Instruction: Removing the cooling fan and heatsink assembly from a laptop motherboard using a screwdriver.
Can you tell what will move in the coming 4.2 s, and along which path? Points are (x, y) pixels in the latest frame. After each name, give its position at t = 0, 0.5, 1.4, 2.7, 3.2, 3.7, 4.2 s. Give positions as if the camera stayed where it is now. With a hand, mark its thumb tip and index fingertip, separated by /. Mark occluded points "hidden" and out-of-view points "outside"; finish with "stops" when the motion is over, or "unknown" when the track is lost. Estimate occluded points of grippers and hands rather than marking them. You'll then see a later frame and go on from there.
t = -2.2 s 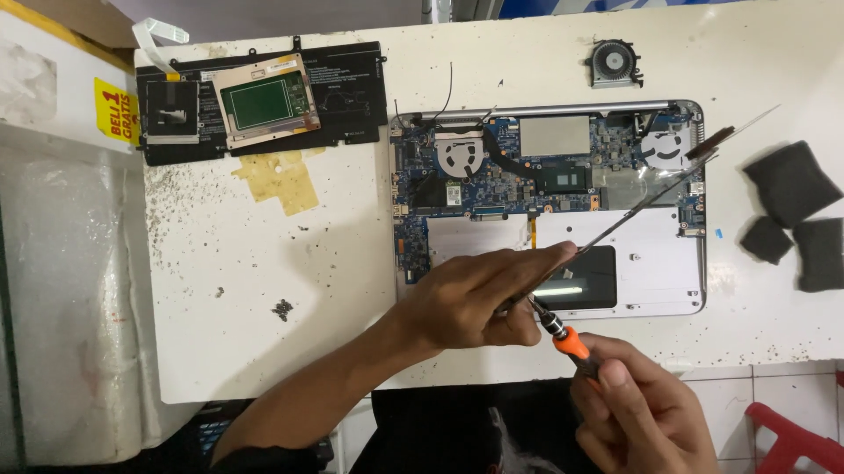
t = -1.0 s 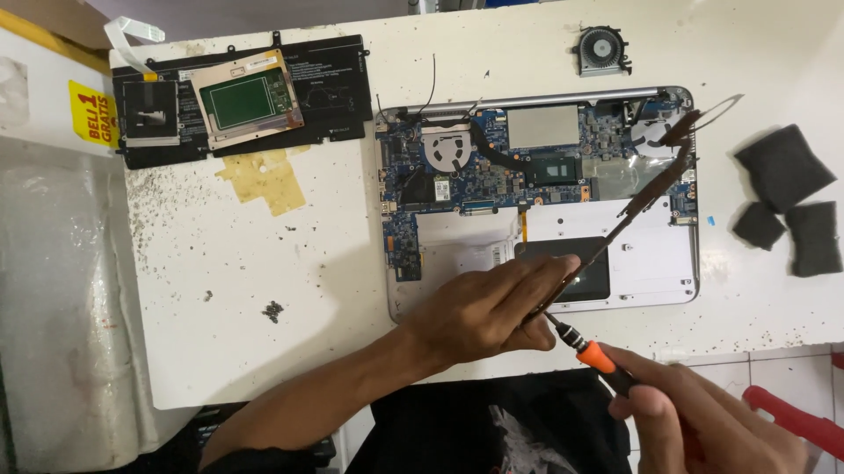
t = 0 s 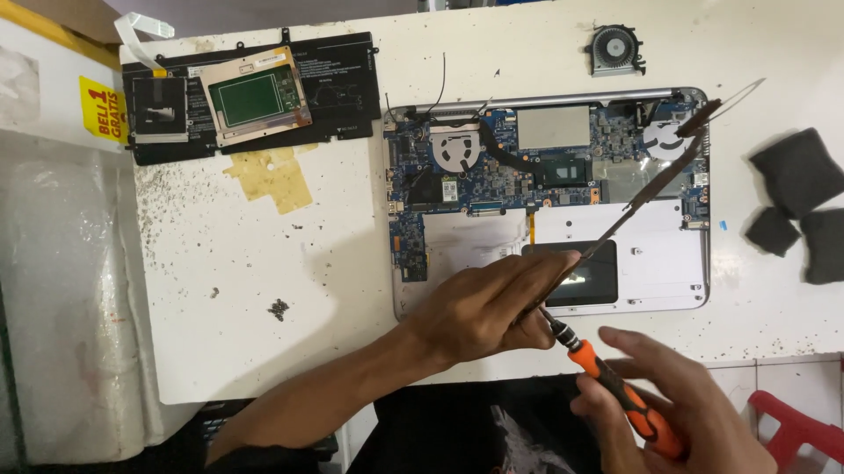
orange and black screwdriver: (612, 382) (614, 380) (612, 382) (608, 372) (611, 368) (601, 369) (613, 365)
black cooling fan and heatsink assembly: (634, 207) (636, 206) (637, 206) (643, 206) (646, 210) (645, 207) (667, 226)
left hand: (552, 299)/(569, 259) (524, 295)/(565, 259) (560, 316)/(563, 261) (534, 297)/(566, 261) (564, 318)/(569, 264) (563, 335)/(566, 263) (536, 295)/(580, 264)
right hand: (591, 365)/(618, 327) (574, 355)/(615, 350) (574, 363)/(611, 359) (614, 356)/(595, 413) (608, 358)/(599, 401) (605, 360)/(595, 395) (602, 354)/(609, 349)

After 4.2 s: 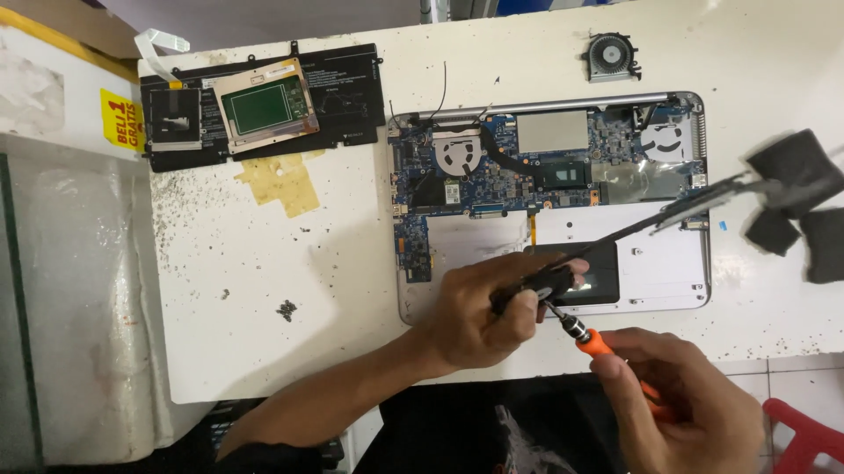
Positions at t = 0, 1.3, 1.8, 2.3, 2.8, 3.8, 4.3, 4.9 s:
orange and black screwdriver: (609, 359) (580, 370) (582, 374) (571, 378) (561, 376) (557, 370) (557, 371) (555, 363)
black cooling fan and heatsink assembly: (655, 222) (623, 202) (639, 216) (613, 189) (613, 191) (603, 187) (601, 184) (596, 175)
left hand: (532, 291)/(575, 261) (515, 267)/(551, 270) (512, 285)/(560, 286) (529, 319)/(564, 294) (520, 316)/(557, 285) (513, 311)/(542, 292) (512, 313)/(541, 293) (512, 307)/(534, 283)
right hand: (599, 349)/(606, 344) (556, 361)/(566, 344) (564, 364)/(562, 356) (562, 373)/(555, 369) (543, 364)/(553, 352) (560, 374)/(553, 383) (564, 383)/(548, 362) (558, 363)/(556, 369)

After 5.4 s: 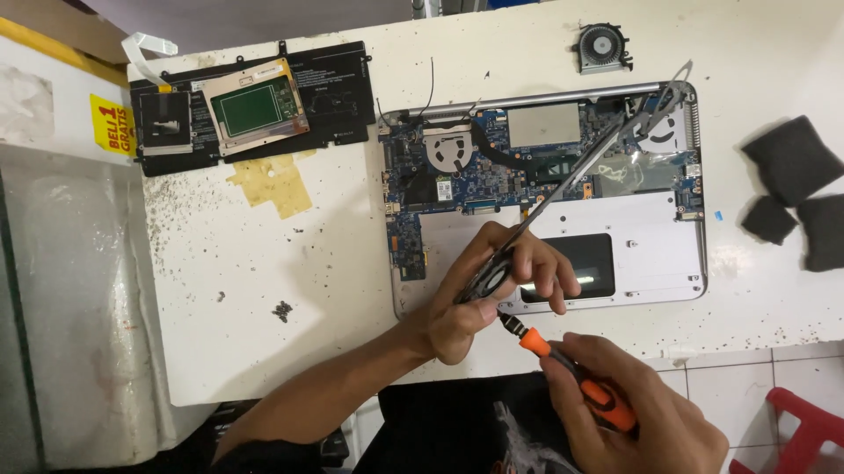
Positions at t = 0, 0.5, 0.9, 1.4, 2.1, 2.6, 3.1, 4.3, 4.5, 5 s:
left hand: (497, 302)/(523, 279) (494, 304)/(522, 278) (493, 303)/(522, 278) (494, 301)/(519, 278) (489, 300)/(514, 277) (491, 293)/(533, 263) (498, 288)/(554, 259) (495, 286)/(544, 261) (494, 282)/(538, 257) (497, 291)/(525, 275)
right hand: (550, 351)/(578, 338) (545, 350)/(582, 336) (550, 356)/(585, 335) (542, 357)/(569, 343) (573, 356)/(578, 319) (560, 351)/(582, 320) (555, 354)/(596, 335) (534, 358)/(559, 348) (529, 361)/(552, 341) (552, 349)/(560, 348)

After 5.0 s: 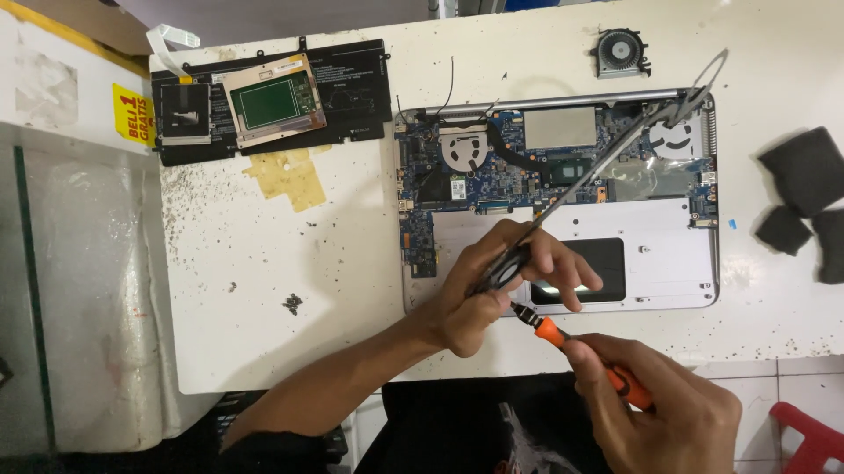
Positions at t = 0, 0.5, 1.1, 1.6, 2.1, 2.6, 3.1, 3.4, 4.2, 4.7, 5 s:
orange and black screwdriver: (587, 358) (589, 370) (769, 319) (789, 242) (802, 215) stops
black cooling fan and heatsink assembly: (607, 159) (609, 170) (615, 164) (655, 185) (693, 198) (700, 285) (746, 274) (746, 277) (714, 357) (688, 323) (693, 313)
left hand: (519, 289)/(547, 274) (523, 283)/(545, 276) (509, 270)/(542, 257) (467, 200)/(556, 256) (484, 198)/(593, 246) (525, 191)/(579, 225) (560, 282)/(576, 172) (564, 284)/(575, 172) (551, 302)/(578, 197) (571, 287)/(576, 194) (573, 285)/(582, 184)
right hand: (569, 349)/(576, 350) (554, 361)/(576, 346) (749, 308)/(768, 306) (768, 244)/(792, 230) (815, 277)/(787, 280) (697, 240)/(667, 242) (744, 218)/(710, 223) (734, 221)/(722, 222) (683, 295)/(728, 295) (620, 254)/(625, 248) (628, 244)/(630, 241)

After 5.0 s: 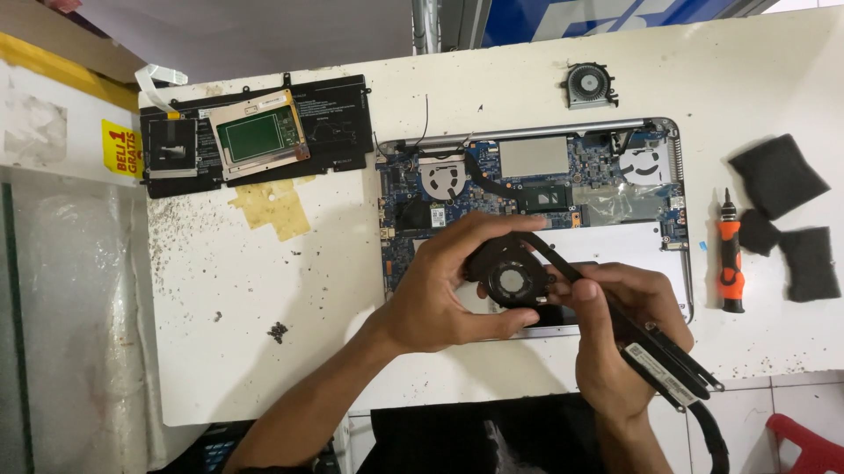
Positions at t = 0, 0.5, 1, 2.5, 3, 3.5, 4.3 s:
black cooling fan and heatsink assembly: (644, 346) (648, 335) (644, 338) (695, 330) (690, 323) (694, 320) (710, 354)
left hand: (533, 320)/(537, 224) (525, 287)/(537, 221) (517, 279)/(519, 247) (511, 306)/(557, 250) (524, 306)/(543, 222) (523, 293)/(524, 273) (520, 295)/(509, 280)
right hand: (585, 279)/(590, 274) (589, 272)/(591, 272) (579, 282)/(583, 274) (639, 277)/(639, 288) (634, 272)/(633, 284) (637, 265)/(642, 284) (642, 281)/(655, 308)

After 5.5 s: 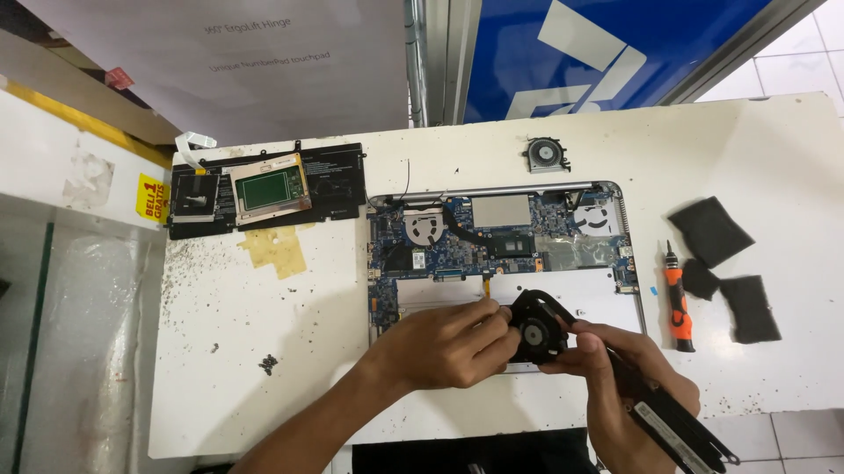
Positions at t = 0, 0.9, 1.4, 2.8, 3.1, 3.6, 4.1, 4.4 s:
black cooling fan and heatsink assembly: (646, 398) (641, 403) (638, 406) (643, 375) (638, 379) (652, 375) stops
left hand: (512, 332)/(500, 333) (517, 307)/(514, 314) (520, 306)/(514, 308) (404, 265)/(404, 271) (455, 311)/(448, 298) (441, 304)/(459, 300) (458, 298)/(453, 292) (444, 292)/(446, 299)
right hand: (586, 332)/(576, 331) (589, 329)/(583, 327) (583, 334)/(583, 327) (607, 307)/(609, 304) (603, 310)/(599, 309) (618, 327)/(604, 320) stops

